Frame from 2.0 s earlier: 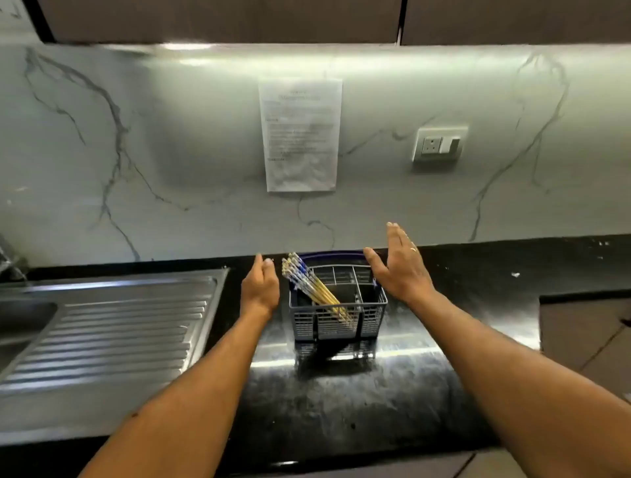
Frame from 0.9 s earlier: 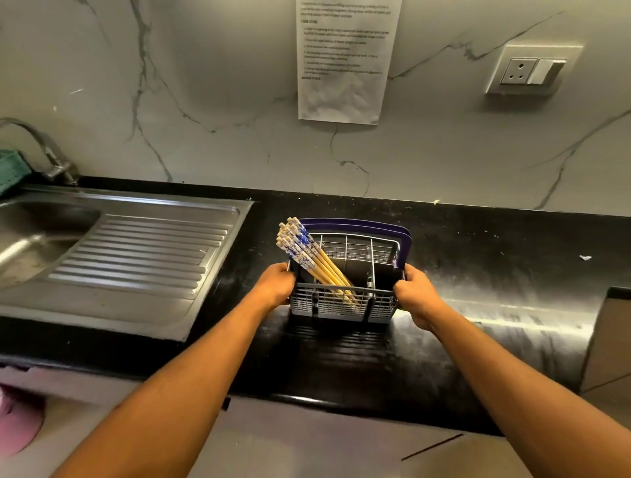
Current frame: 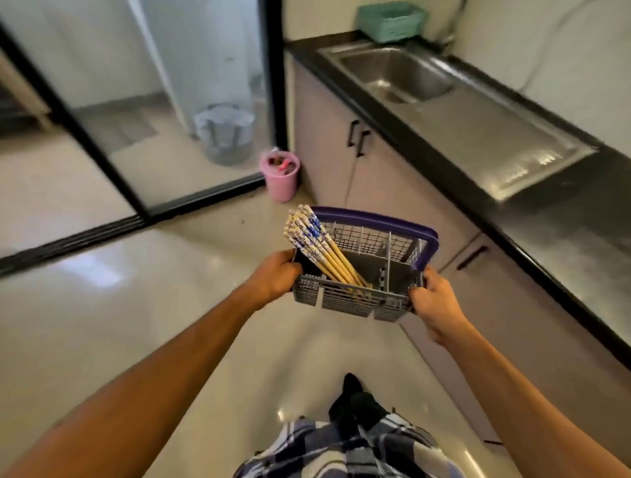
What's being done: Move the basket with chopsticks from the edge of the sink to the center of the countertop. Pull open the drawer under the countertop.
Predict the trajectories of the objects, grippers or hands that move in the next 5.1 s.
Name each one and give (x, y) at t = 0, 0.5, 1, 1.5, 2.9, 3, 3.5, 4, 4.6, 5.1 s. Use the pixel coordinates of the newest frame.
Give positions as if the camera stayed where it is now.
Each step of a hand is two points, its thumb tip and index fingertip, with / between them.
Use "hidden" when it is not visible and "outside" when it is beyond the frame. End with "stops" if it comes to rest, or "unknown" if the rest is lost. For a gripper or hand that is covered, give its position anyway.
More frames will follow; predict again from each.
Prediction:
grey cutlery basket with purple handle: (357, 270) (162, 286) outside outside hidden hidden hidden hidden hidden hidden
left hand: (298, 269)/(313, 263) (89, 336)/(103, 318) outside outside unknown
right hand: (399, 283)/(399, 266) (197, 271)/(185, 253) outside outside unknown

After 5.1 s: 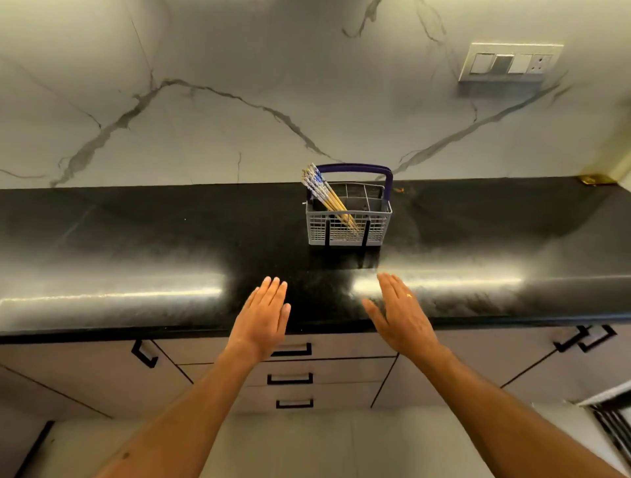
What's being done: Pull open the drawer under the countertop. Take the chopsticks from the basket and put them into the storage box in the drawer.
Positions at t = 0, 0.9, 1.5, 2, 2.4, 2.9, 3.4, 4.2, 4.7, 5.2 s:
kitchen drawer with black handle: (288, 348) (285, 350) (285, 356) (289, 362) (282, 406) (290, 373) (299, 337) stops
left hand: (289, 307)/(284, 286) (293, 366)/(295, 351) (286, 373)/(295, 362) (291, 399)/(299, 389) (291, 466)/(299, 452) unknown
right hand: (367, 302)/(380, 276) (370, 355)/(363, 344) (371, 361)/(369, 347) (383, 392)/(381, 368) (402, 458)/(399, 428) unknown

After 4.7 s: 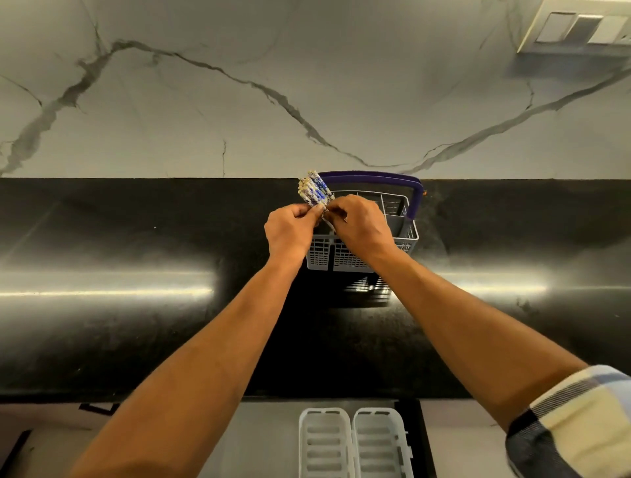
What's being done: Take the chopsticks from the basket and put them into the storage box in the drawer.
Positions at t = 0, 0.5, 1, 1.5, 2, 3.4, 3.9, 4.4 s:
pair of wooden chopsticks with blue-white tops: hidden (333, 199) (334, 200) (330, 109) (390, 285) outside outside outside
left hand: (320, 204)/(319, 210) (324, 171)/(318, 175) (323, 164)/(317, 172) (333, 57)/(325, 53) (372, 185)/(358, 135) (296, 445)/(295, 433) (303, 459)/(296, 447) (302, 461)/(296, 453)
right hand: (329, 212)/(327, 211) (328, 181)/(325, 174) (326, 180)/(325, 173) (334, 88)/(329, 82) (372, 256)/(360, 262) outside outside outside

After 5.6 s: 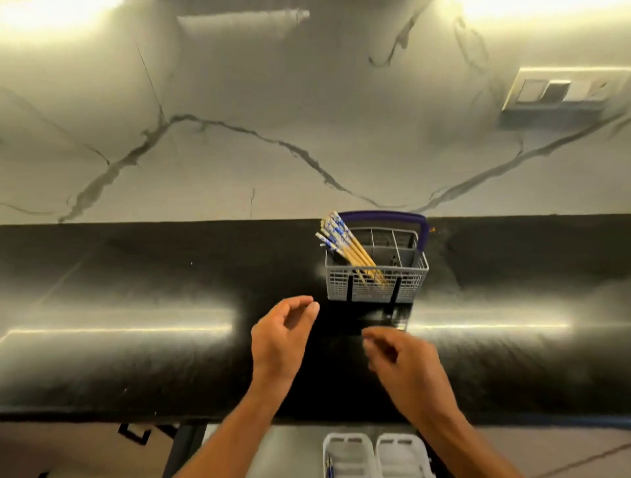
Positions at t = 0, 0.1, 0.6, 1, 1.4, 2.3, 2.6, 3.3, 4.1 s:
pair of wooden chopsticks with blue-white tops: hidden hidden hidden hidden (347, 215) (370, 167) (378, 250) outside outside
left hand: (315, 306)/(313, 300) (315, 280)/(314, 275) (325, 238)/(331, 239) (329, 218)/(331, 217) (332, 182)/(332, 176) (363, 98)/(368, 89) (374, 178)/(379, 168) (327, 473)/(330, 472) outside/(324, 477)
right hand: (366, 345)/(360, 331) (365, 306)/(360, 295) (345, 234)/(345, 237) (340, 225)/(337, 231) (343, 191)/(336, 193) (371, 165)/(363, 166) (380, 250)/(372, 252) outside outside

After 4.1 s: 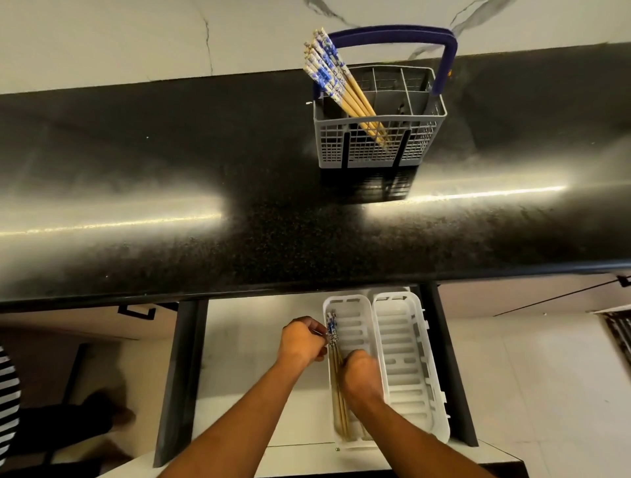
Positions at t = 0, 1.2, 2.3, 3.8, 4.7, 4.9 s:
left hand: (323, 338)/(325, 333) (326, 339)/(326, 333) (326, 339)/(326, 334) (323, 75)/(329, 80) outside outside
right hand: (349, 368)/(342, 370) (340, 366)/(339, 362) (340, 363)/(338, 351) (332, 74)/(332, 81) outside outside

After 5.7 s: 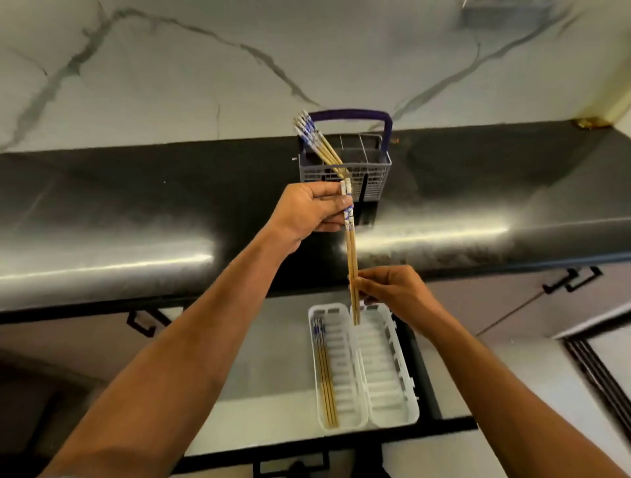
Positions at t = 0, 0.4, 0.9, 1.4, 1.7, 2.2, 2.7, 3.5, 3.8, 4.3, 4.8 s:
pair of wooden chopsticks with blue-white tops: (351, 252) (338, 328) (334, 342) (316, 342) (310, 338) (308, 333) (305, 332) (290, 302) (290, 302) hidden hidden
left hand: (347, 203)/(348, 193) (335, 287)/(337, 279) (318, 325)/(314, 322) (303, 327)/(302, 327) (300, 327)/(300, 325) (299, 328)/(301, 327) (298, 328)/(298, 326) (297, 308)/(302, 310) (309, 242)/(313, 242) (310, 146)/(314, 148) (279, 134)/(284, 134)
right hand: (358, 282)/(350, 281) (347, 352)/(342, 354) (339, 380)/(340, 390) (337, 375)/(341, 372) (337, 377)/(339, 374) (334, 377)/(335, 373) (335, 377)/(332, 376) (327, 343)/(333, 332) (336, 252)/(346, 243) (338, 165)/(332, 169) (322, 141)/(319, 145)

